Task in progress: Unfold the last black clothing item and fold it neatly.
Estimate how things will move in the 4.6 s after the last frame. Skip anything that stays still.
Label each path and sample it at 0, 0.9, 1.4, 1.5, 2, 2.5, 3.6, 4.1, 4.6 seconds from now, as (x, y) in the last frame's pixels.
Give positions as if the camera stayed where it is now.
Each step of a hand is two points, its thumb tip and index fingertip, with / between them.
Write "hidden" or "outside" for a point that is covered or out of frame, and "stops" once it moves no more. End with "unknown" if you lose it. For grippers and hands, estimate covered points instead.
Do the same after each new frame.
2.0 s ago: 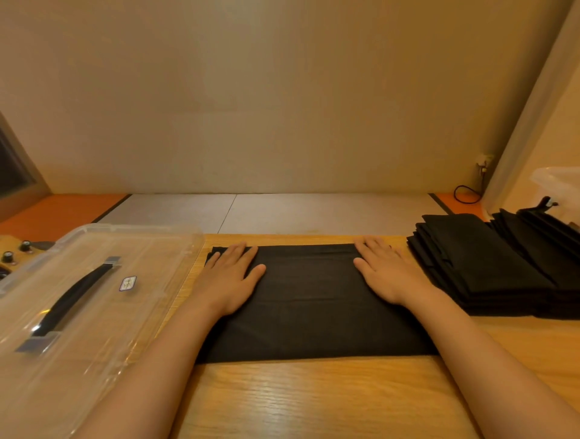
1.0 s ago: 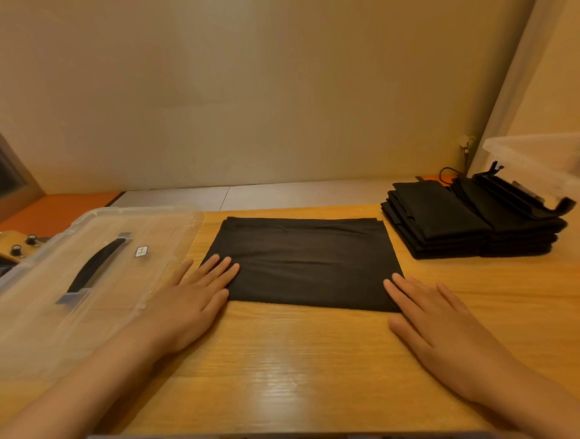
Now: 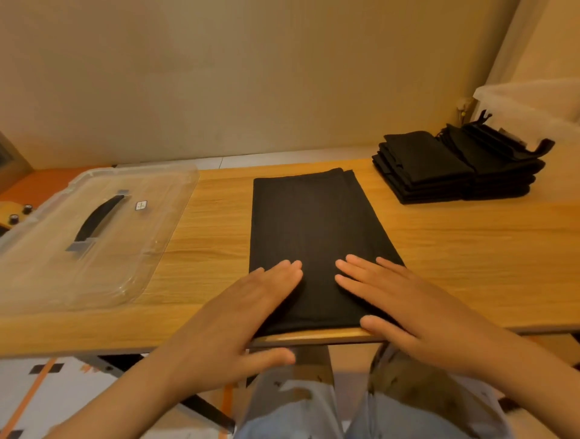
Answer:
black clothing item: (317, 249) (334, 250) (323, 230) (324, 231) (325, 231) (318, 230) (324, 218) (329, 252) (332, 284)
left hand: (299, 349)/(304, 266) (263, 266)/(282, 271) (269, 195)/(271, 196) (267, 195)/(271, 196) (268, 196)/(273, 193) (309, 204)/(300, 174) (294, 239)/(296, 204) (329, 274)/(328, 222) (290, 347)/(317, 306)
right hand: (358, 321)/(329, 272) (405, 247)/(389, 235) (352, 190)/(352, 185) (350, 192)/(350, 182) (357, 189)/(356, 179) (301, 209)/(291, 187) (356, 245)/(342, 211) (351, 261)/(325, 229) (374, 349)/(346, 300)

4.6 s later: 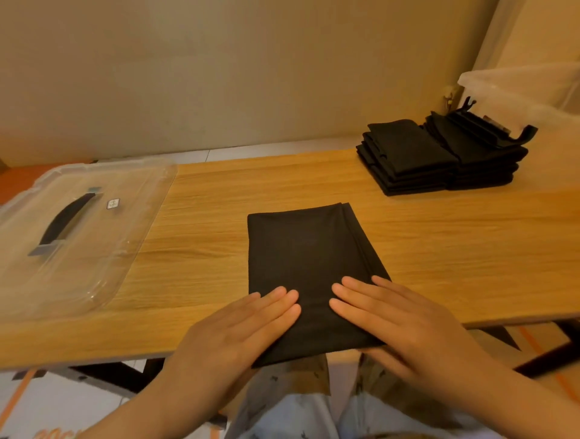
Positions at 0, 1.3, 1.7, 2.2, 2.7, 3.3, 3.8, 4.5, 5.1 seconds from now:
black clothing item: (313, 281) (312, 242) (308, 242) (328, 256) (328, 300) (359, 384) (418, 316) (411, 136) (407, 120)
left hand: (269, 348)/(298, 304) (265, 214)/(269, 217) (298, 214)/(296, 190) (299, 243)/(290, 210) (297, 327)/(295, 293) (349, 379)/(378, 367) (377, 282)/(392, 278) (389, 131)/(391, 133) (369, 122)/(353, 116)
right hand: (356, 346)/(328, 297) (341, 203)/(341, 203) (291, 217)/(286, 198) (368, 223)/(370, 196) (350, 341)/(329, 340) (384, 438)/(372, 405) (457, 365)/(447, 343) (423, 147)/(425, 153) (442, 112)/(455, 118)

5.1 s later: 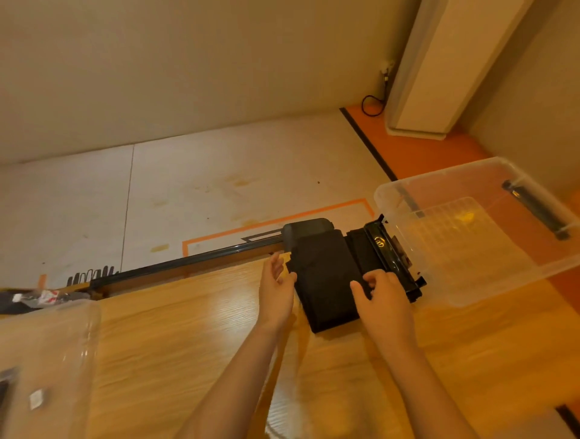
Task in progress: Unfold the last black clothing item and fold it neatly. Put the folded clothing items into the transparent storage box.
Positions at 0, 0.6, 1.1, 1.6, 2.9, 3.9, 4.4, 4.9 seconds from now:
black clothing item: (326, 272) (325, 274) (322, 279) (323, 279) (330, 339) (444, 342) (505, 250) (472, 221)
stack of folded black clothes: (326, 285) (326, 284) (323, 287) (323, 287) (329, 348) (436, 353) (492, 263) (465, 230)
left hand: (293, 271)/(279, 251) (312, 283)/(291, 271) (312, 291)/(292, 278) (312, 277)/(299, 271) (326, 373)/(313, 376) (442, 359)/(414, 326) (515, 224)/(458, 224) (461, 201)/(445, 216)
right hand: (354, 279)/(366, 271) (336, 253)/(346, 243) (330, 259)/(335, 245) (331, 263)/(339, 240) (333, 364)/(336, 360) (491, 368)/(435, 344) (552, 265)/(492, 243) (486, 226)/(475, 232)

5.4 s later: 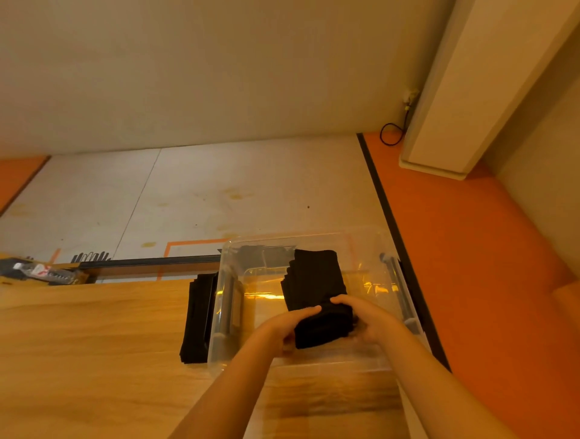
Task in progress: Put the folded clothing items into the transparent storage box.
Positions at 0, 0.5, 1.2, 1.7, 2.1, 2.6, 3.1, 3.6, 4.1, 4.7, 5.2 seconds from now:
black clothing item: (317, 290) (319, 302) (312, 307) (316, 304) (341, 300) (351, 294) (356, 291) stops
stack of folded black clothes: (317, 299) (319, 306) (314, 312) (316, 308) (341, 304) (351, 297) (356, 293) stops
stack of folded black clothes: (199, 319) (199, 319) (199, 319) (199, 319) (199, 319) (199, 319) (199, 319) (199, 319) (211, 316) (205, 320) (149, 338)
left hand: (321, 310)/(311, 324) (284, 278)/(273, 280) (295, 279)/(285, 278) (290, 284)/(284, 286) (316, 275)/(319, 274) (341, 261)/(328, 268) (306, 291)/(283, 266) (174, 325)/(163, 306) (185, 308)/(182, 304) (197, 315)/(191, 315) (143, 338)/(141, 339)
right hand: (327, 304)/(333, 309) (330, 273)/(340, 269) (306, 275)/(315, 258) (291, 297)/(292, 263) (318, 291)/(324, 275) (335, 286)/(338, 270) (324, 290)/(327, 257) (170, 328)/(209, 287) (165, 383)/(190, 337) (154, 382)/(177, 351) (148, 335)/(173, 314)

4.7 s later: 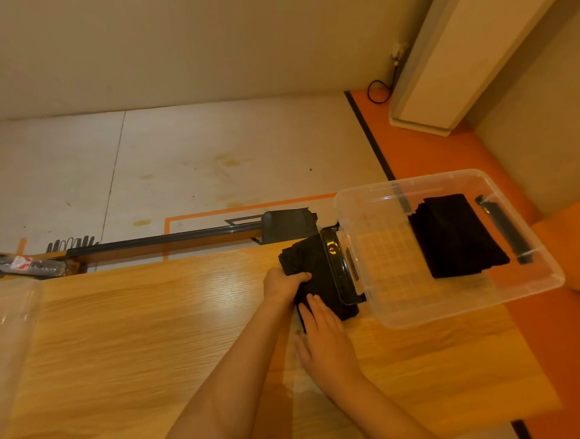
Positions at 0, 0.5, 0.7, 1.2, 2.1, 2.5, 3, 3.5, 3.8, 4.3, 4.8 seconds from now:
stack of folded black clothes: (315, 281) (267, 306) (272, 308) (278, 328) (395, 247) (393, 250) (392, 251) (392, 254) (390, 255) (385, 257) (377, 259)
left hand: (311, 277)/(303, 277) (267, 307)/(258, 309) (267, 314)/(252, 322) (282, 340)/(281, 342) (396, 256)/(379, 259) (388, 260)/(374, 266) (384, 258)/(364, 243) (385, 214)/(383, 215) (374, 222)/(376, 224) (360, 221)/(364, 221) (374, 236)/(369, 235)
right hand: (289, 348)/(300, 314) (284, 302)/(298, 277) (293, 304)/(310, 289) (286, 336)/(287, 341) (417, 253)/(418, 256) (427, 265)/(435, 251) (390, 244)/(368, 218) (401, 288)/(389, 255) (409, 272)/(390, 239) (402, 266)/(389, 248) (388, 249)/(384, 232)

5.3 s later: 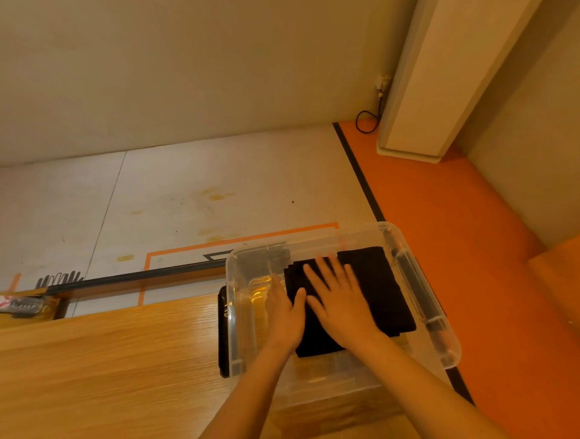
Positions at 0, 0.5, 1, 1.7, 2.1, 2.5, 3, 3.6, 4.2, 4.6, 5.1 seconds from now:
stack of folded black clothes: (316, 306) (71, 381) stops
transparent storage box: (337, 310) (328, 314) (237, 361) (33, 406) (34, 400) (23, 408) (13, 422) (46, 417) (58, 397) (64, 399) (64, 399)
transparent lid with black handle: hidden hidden outside outside outside outside outside (80, 371) (84, 361) (86, 363) (95, 358)
left hand: (301, 287)/(274, 269) (245, 334)/(228, 322) (128, 384)/(126, 380) outside outside outside outside (26, 416)/(24, 392) (18, 395)/(39, 364) outside outside
right hand: (310, 295)/(312, 266) (404, 304)/(426, 271) (331, 346)/(338, 310) (136, 379)/(153, 341) outside/(29, 414) outside (39, 413)/(42, 424) (132, 377)/(152, 349) (143, 357)/(163, 328) (142, 361)/(180, 333) (140, 363)/(181, 340)

